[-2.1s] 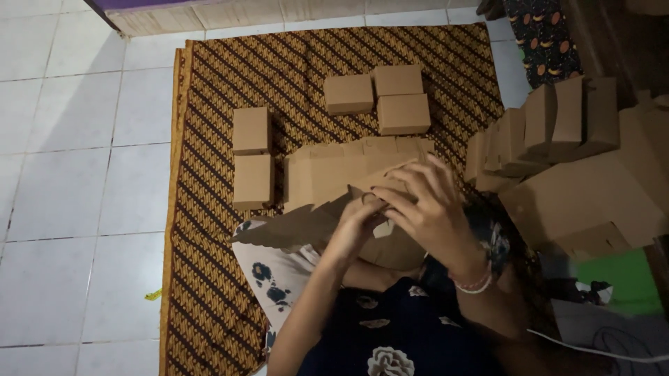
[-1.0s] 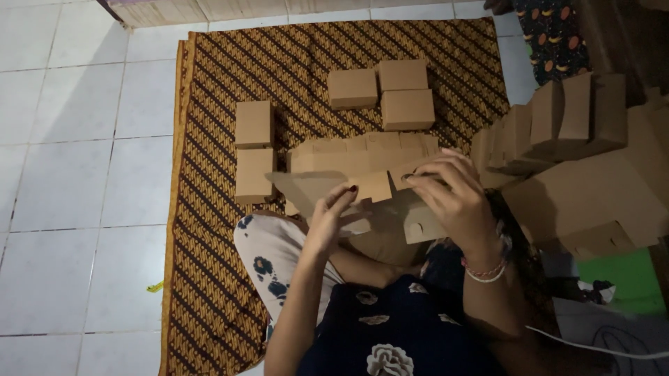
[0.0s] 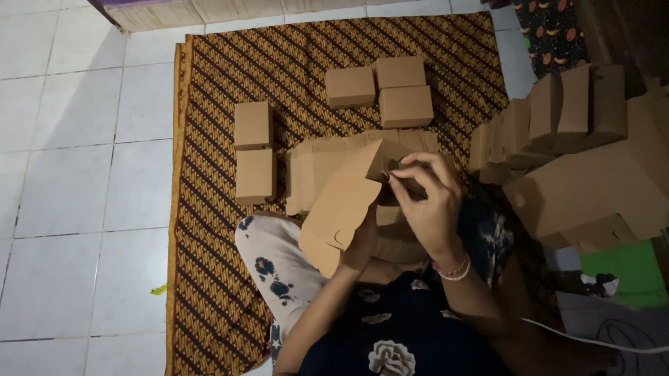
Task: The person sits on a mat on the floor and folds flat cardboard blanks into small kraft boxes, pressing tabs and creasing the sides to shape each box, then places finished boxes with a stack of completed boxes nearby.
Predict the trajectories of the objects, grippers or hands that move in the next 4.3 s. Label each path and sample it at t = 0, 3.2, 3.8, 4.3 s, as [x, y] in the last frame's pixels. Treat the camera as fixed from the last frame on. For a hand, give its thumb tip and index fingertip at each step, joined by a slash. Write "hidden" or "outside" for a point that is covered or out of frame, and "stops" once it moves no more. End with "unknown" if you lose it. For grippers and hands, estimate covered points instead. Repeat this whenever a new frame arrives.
kraft cardboard box blank: [361, 204] [344, 190] [354, 193] [365, 194]
left hand: [376, 197]/[368, 195] [331, 216]/[329, 200] [379, 206]/[372, 205] [346, 183]/[362, 193]
right hand: [392, 174]/[393, 176] [360, 207]/[353, 200] [366, 186]/[365, 188] [388, 172]/[385, 175]

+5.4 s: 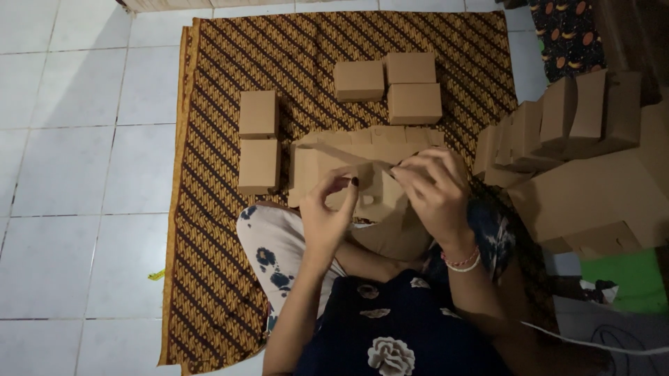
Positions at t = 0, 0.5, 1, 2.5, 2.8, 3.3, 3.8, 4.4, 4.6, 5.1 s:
kraft cardboard box blank: [371, 190] [366, 183] [365, 183] [358, 183] [355, 183] [373, 193] [390, 186] [388, 186] [375, 180] [353, 179]
left hand: [358, 179]/[353, 176] [369, 188]/[366, 171] [376, 189]/[372, 170] [383, 189]/[373, 165] [386, 190]/[374, 165] [357, 189]/[356, 181] [333, 177]/[340, 170] [356, 190]/[358, 199] [375, 196]/[374, 204] [376, 208]/[370, 219]
right hand: [396, 170]/[396, 171] [396, 170]/[401, 172] [394, 173]/[397, 174] [390, 175]/[390, 171] [387, 176]/[389, 171] [413, 163]/[413, 165] [444, 151]/[441, 154] [444, 156]/[443, 149] [439, 161]/[434, 142] [368, 208]/[373, 194]

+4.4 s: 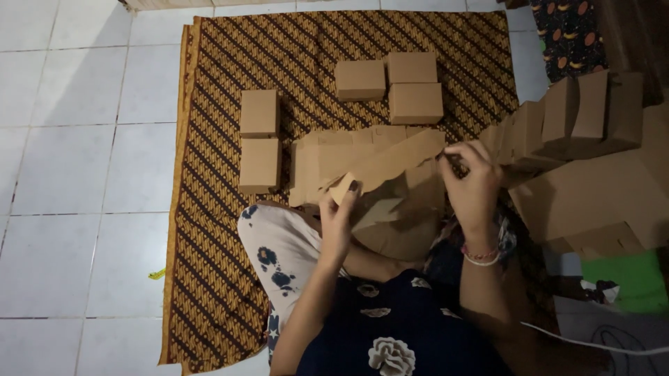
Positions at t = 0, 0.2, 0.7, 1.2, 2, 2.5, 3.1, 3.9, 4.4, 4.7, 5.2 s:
kraft cardboard box blank: [389, 186] [376, 181] [354, 179] [356, 184] [358, 198] [359, 199] [356, 200] [354, 197] [355, 193] [357, 190] [358, 188]
left hand: [357, 190]/[360, 199] [377, 196]/[376, 204] [378, 209]/[372, 219] [388, 209]/[377, 210] [388, 191]/[397, 191] [386, 187]/[395, 188] [385, 186]/[393, 188] [379, 189]/[386, 189] [374, 183]/[383, 185] [369, 182]/[379, 180] [369, 180]/[379, 176]
right hand: [446, 157]/[445, 149] [440, 162]/[435, 142] [369, 208]/[375, 194] [377, 194]/[380, 194] [395, 175]/[396, 176] [392, 177]/[395, 178] [390, 176]/[395, 177] [393, 176]/[395, 178] [395, 176]/[395, 178] [393, 183]/[395, 181] [393, 177]/[397, 176]

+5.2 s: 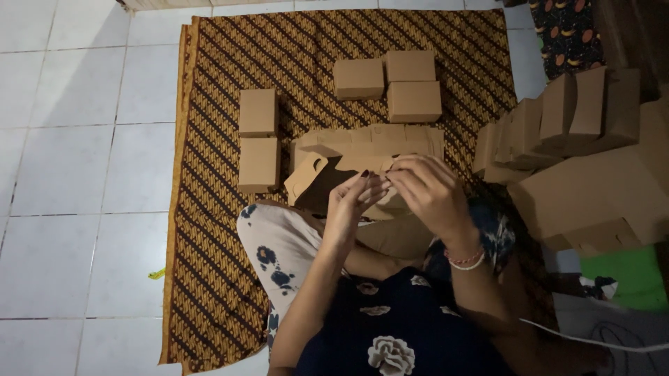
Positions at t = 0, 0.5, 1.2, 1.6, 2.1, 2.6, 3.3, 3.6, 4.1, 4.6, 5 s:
kraft cardboard box blank: [355, 186] [366, 183] [356, 176] [341, 176] [347, 179] [355, 182] [351, 177] [355, 183] [361, 186] [365, 186] [370, 186]
left hand: [367, 178]/[377, 173] [328, 176]/[346, 172] [311, 171]/[333, 167] [333, 182]/[343, 179] [345, 186]/[353, 184] [334, 168]/[346, 177] [353, 175]/[343, 168] [363, 187]/[356, 172] [376, 196]/[363, 184] [370, 192]/[355, 187] [368, 191]/[351, 173]
right hand: [391, 174]/[395, 174] [407, 160]/[410, 163] [410, 168]/[412, 167] [385, 179]/[385, 159] [395, 167]/[380, 148] [398, 166]/[374, 167] [379, 176]/[376, 169] [380, 172]/[379, 168] [381, 172]/[379, 172] [385, 171]/[385, 168] [386, 169]/[387, 169]

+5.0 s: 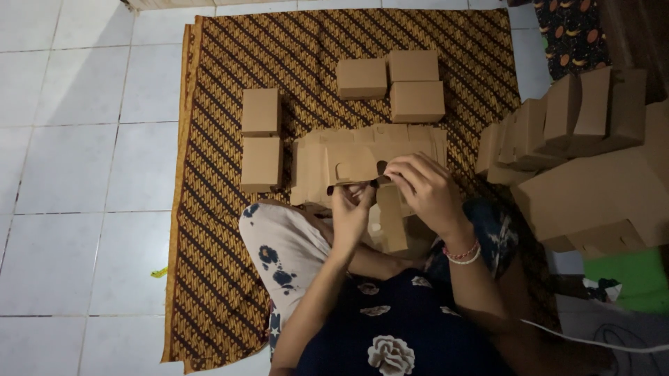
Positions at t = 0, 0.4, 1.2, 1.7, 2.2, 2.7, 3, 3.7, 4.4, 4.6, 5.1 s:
kraft cardboard box blank: [371, 188] [371, 188] [371, 187] [365, 185] [352, 184] [378, 184] [380, 173] [384, 155] [391, 163] [386, 165] [364, 170]
left hand: [370, 193]/[353, 174] [371, 193]/[349, 174] [361, 190]/[351, 182] [323, 171]/[335, 168] [279, 183]/[303, 173] [309, 183]/[331, 176] [321, 182]/[345, 171] [318, 198]/[296, 175] [354, 212]/[320, 188] [348, 211]/[318, 189] [323, 190]/[320, 173]
right hand: [387, 171]/[388, 171] [389, 170]/[389, 172] [385, 174]/[388, 175] [382, 182]/[377, 174] [408, 172]/[409, 140] [407, 181]/[403, 161] [419, 155]/[420, 160] [425, 152]/[423, 160] [421, 159]/[456, 141] [414, 163]/[445, 141] [413, 185]/[437, 155]

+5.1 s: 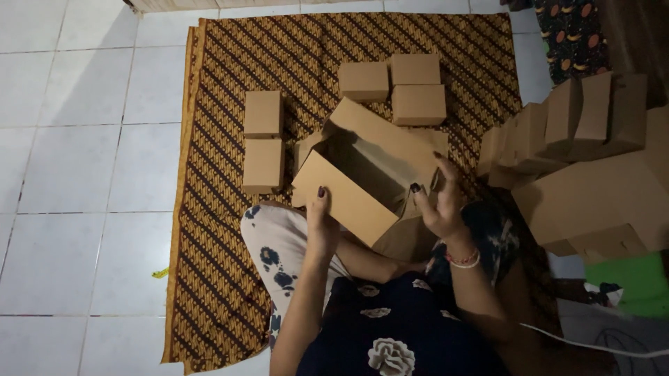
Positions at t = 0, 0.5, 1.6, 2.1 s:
kraft cardboard box blank: [366, 172] [357, 180] [349, 179] [365, 193]
left hand: [325, 192]/[322, 174] [323, 182]/[307, 167] [327, 161]/[297, 170] [303, 192]/[302, 170]
right hand: [415, 187]/[439, 157] [414, 207]/[409, 182] [381, 224]/[382, 197] [402, 210]/[389, 198]

